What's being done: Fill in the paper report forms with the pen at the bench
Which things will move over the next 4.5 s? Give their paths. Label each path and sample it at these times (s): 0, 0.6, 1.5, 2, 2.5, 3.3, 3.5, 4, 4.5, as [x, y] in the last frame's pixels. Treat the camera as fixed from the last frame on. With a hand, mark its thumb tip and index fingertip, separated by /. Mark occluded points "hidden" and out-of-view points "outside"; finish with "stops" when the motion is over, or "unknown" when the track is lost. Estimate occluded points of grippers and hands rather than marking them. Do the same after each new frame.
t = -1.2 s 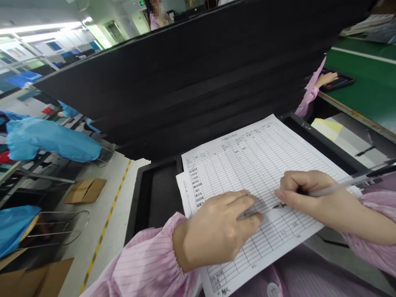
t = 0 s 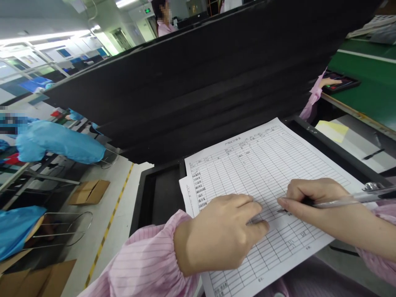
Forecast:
clear pen with black grip: [340, 202] [331, 203] [333, 207] [340, 204] [347, 201] [351, 202] [354, 202] [355, 198] [347, 199]
left hand: [252, 226]/[261, 228] [255, 229]/[261, 228] [254, 228]/[261, 226] [256, 227]/[262, 227] [258, 227]/[264, 226] [259, 227]/[267, 226] [260, 228]/[268, 227] [261, 230]/[267, 227] [257, 227]/[265, 228]

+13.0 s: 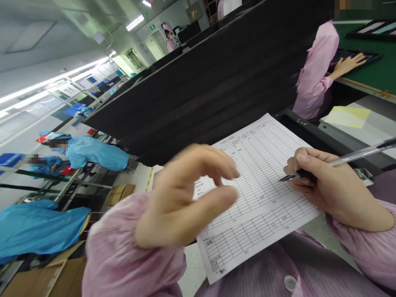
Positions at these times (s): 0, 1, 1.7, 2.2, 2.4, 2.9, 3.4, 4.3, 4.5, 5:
clear pen with black grip: [340, 161] [314, 183] [309, 187] [306, 182] [301, 184] [297, 207] [294, 210] [291, 207] stops
right hand: [291, 152]/[305, 174] [267, 177]/[267, 181] [261, 188]/[283, 202] [255, 185]/[280, 197] [255, 187]/[272, 191] [251, 204]/[272, 219] [254, 204]/[272, 220] [251, 202]/[274, 217] [250, 201]/[272, 218] [253, 203]/[274, 217]

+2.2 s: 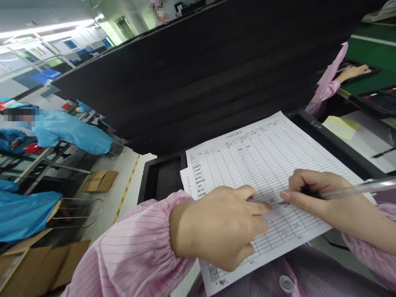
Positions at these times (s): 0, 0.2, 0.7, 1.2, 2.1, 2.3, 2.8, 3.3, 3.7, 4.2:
clear pen with black grip: [342, 192] [344, 195] [324, 219] [319, 221] [319, 218] [318, 218] [318, 220] [320, 218] [321, 216] [319, 220]
right hand: [275, 189]/[300, 205] [286, 193]/[293, 197] [265, 209]/[289, 227] [268, 209]/[288, 228] [266, 207]/[292, 225] [265, 205]/[290, 227] [268, 208]/[293, 226] [268, 206]/[294, 225] stops

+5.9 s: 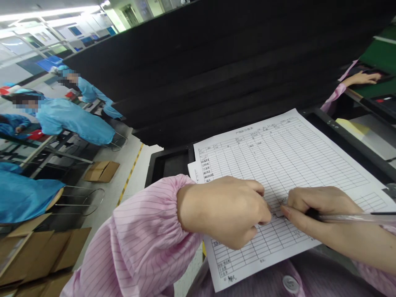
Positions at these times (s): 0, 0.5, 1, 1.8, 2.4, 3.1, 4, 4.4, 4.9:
clear pen with black grip: [343, 218] [343, 221] [342, 219] [341, 219] [341, 220] [339, 221] [354, 202] [383, 190] outside
right hand: [282, 204]/[315, 223] [283, 205]/[315, 226] [279, 203]/[314, 225] [282, 204]/[313, 225] [281, 203]/[314, 225] [282, 204]/[314, 226] [289, 195]/[327, 215] [321, 182]/[344, 203] [354, 164]/[347, 181]

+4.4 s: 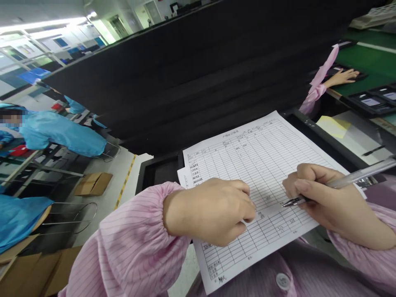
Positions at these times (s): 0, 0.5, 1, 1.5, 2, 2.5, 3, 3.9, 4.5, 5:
clear pen with black grip: [342, 181] [363, 173] [356, 176] [339, 195] [344, 188] [346, 189] [333, 226] [362, 176] outside [388, 182]
printed paper report form: [253, 162] [253, 162] [253, 162] [253, 162] [253, 162] [253, 162] [253, 162] [253, 162] [258, 161] [248, 118]
left hand: [243, 221]/[237, 232] [256, 217]/[251, 210] [259, 226]/[249, 203] [261, 227]/[248, 202] [257, 228]/[248, 187] [261, 226]/[250, 185] [262, 223]/[250, 185] [258, 228]/[254, 176] [249, 204]/[248, 169] [227, 145]/[221, 157]
right hand: [291, 178]/[316, 196] [316, 160]/[319, 175] [317, 167]/[320, 180] [293, 194]/[292, 192] [298, 183]/[299, 188] [299, 183]/[299, 185] [285, 213]/[287, 226] [308, 174]/[312, 183] [370, 162]/[379, 155] [360, 175]/[350, 170]

